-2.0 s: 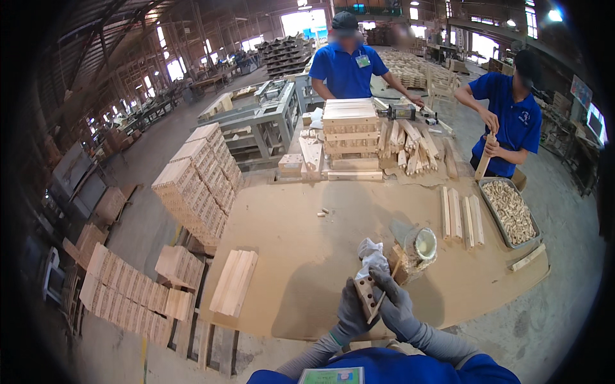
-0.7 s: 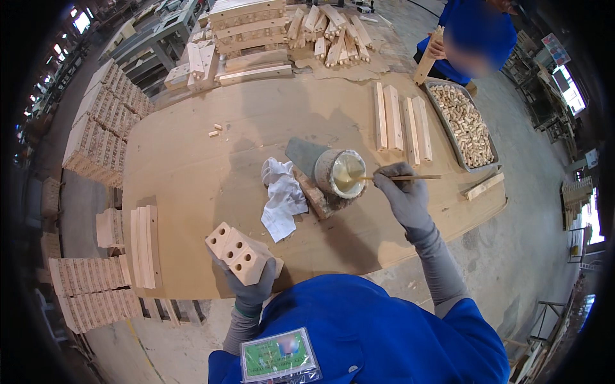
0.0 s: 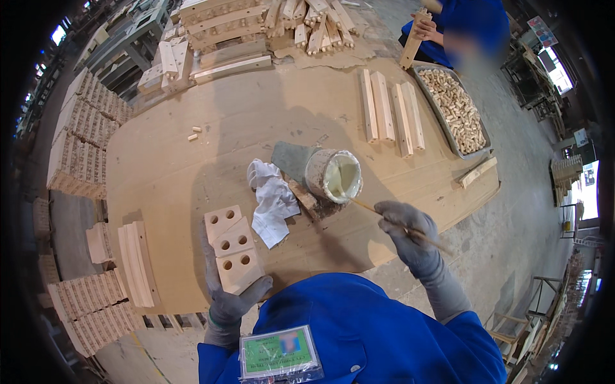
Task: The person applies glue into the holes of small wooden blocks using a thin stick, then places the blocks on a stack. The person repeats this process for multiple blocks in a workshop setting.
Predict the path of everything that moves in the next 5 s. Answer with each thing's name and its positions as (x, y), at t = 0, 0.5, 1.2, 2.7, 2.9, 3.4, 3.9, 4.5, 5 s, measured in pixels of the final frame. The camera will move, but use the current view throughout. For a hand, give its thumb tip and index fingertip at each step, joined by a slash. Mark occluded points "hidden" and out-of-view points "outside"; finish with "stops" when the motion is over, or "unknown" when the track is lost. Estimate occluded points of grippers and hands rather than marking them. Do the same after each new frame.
bundle of three drilled wooden blocks: (234, 249) (287, 249) (316, 258) (314, 246) (319, 251) (319, 254) (311, 248) (301, 242) (288, 236)
thin wooden glue stick: (399, 225) (397, 212) (412, 193) (399, 178) (399, 175) (389, 166) (380, 179) (398, 162) (396, 233)
left hand: (265, 283)/(231, 243) (293, 283)/(259, 221) (312, 290)/(293, 224) (310, 279)/(291, 213) (314, 283)/(299, 217) (315, 287)/(296, 219) (310, 281)/(287, 212) (306, 278)/(281, 209) (298, 273)/(269, 208)
right hand: (383, 220)/(387, 211) (378, 213)/(382, 203) (391, 201)/(394, 190) (400, 171)/(397, 169) (380, 179)/(385, 174) (353, 187)/(363, 181) (355, 201)/(359, 189) (375, 173)/(379, 167) (373, 231)/(381, 222)

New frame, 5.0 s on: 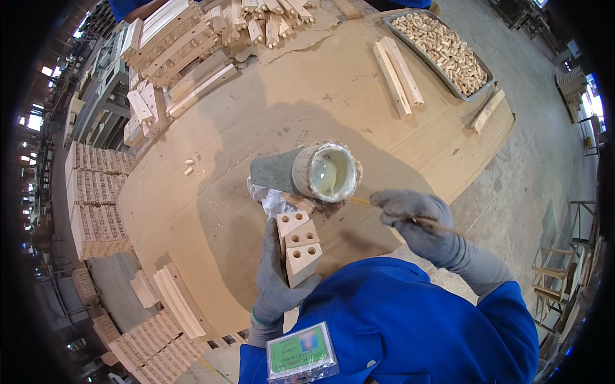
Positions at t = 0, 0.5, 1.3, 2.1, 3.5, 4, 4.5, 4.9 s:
bundle of three drilled wooden blocks: (299, 245) (310, 245) (319, 253) (316, 251) (323, 245) (326, 253) (320, 249) (308, 242)
thin wooden glue stick: (407, 217) (389, 188) (392, 170) (375, 181) (407, 186) (368, 190) (397, 161) (402, 181)
left hand: (317, 278)/(273, 222) (321, 278)/(278, 219) (332, 287)/(288, 226) (331, 284)/(287, 223) (334, 278)/(294, 220) (334, 282)/(296, 224) (335, 281)/(294, 222) (323, 274)/(281, 218)
right hand: (381, 221)/(387, 210) (386, 188)/(391, 173) (356, 211)/(363, 199) (349, 226)/(351, 208) (392, 188)/(392, 176) (343, 229)/(347, 213) (370, 193)/(366, 177) (377, 193)/(379, 182)

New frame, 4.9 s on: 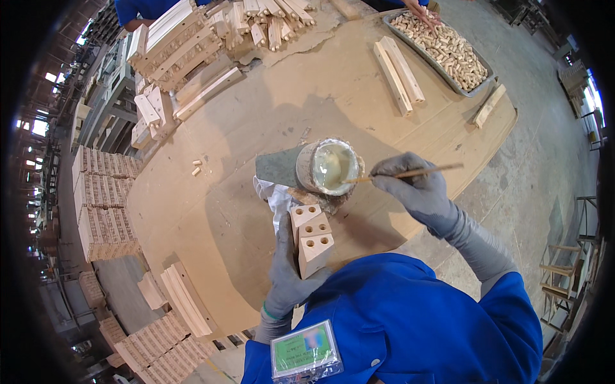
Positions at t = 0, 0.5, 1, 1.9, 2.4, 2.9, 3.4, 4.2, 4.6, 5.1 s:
bundle of three drilled wooden blocks: (312, 237) (312, 236) (325, 242) (308, 294) (314, 245) (283, 280) (271, 295) (277, 257) (287, 254) (315, 246)
thin wooden glue stick: (403, 174) (404, 194) (370, 176) (381, 194) (372, 250) (364, 287) (431, 149) (399, 185) (411, 185) (410, 186)
left hand: (327, 269)/(286, 214) (324, 269)/(284, 214) (330, 272)/(292, 215) (308, 291)/(278, 282) (289, 298)/(276, 295) (349, 296)/(289, 247) (320, 295)/(229, 285) (318, 276)/(232, 243) (321, 275)/(248, 235) (336, 273)/(272, 221)
right hand: (379, 186)/(380, 176) (386, 199)/(388, 188) (347, 211)/(352, 197) (354, 217)/(306, 196) (284, 223)/(262, 236) (330, 306)/(288, 261) (410, 163)/(395, 131) (379, 191)/(382, 181) (390, 190)/(393, 180) (396, 189)/(400, 180)

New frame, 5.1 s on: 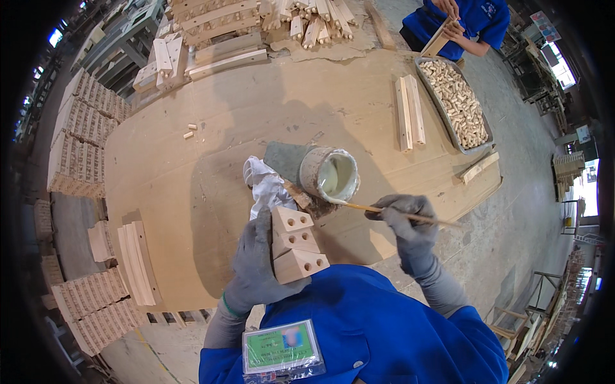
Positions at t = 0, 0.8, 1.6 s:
bundle of three drilled wooden blocks: (296, 245) (316, 250) (320, 249)
thin wooden glue stick: (402, 214) (402, 173) (397, 175)
left hand: (307, 276)/(262, 209) (319, 281)/(287, 213) (322, 281)/(294, 211)
right hand: (389, 213)/(394, 206) (366, 193)/(368, 184) (363, 191)/(365, 185)

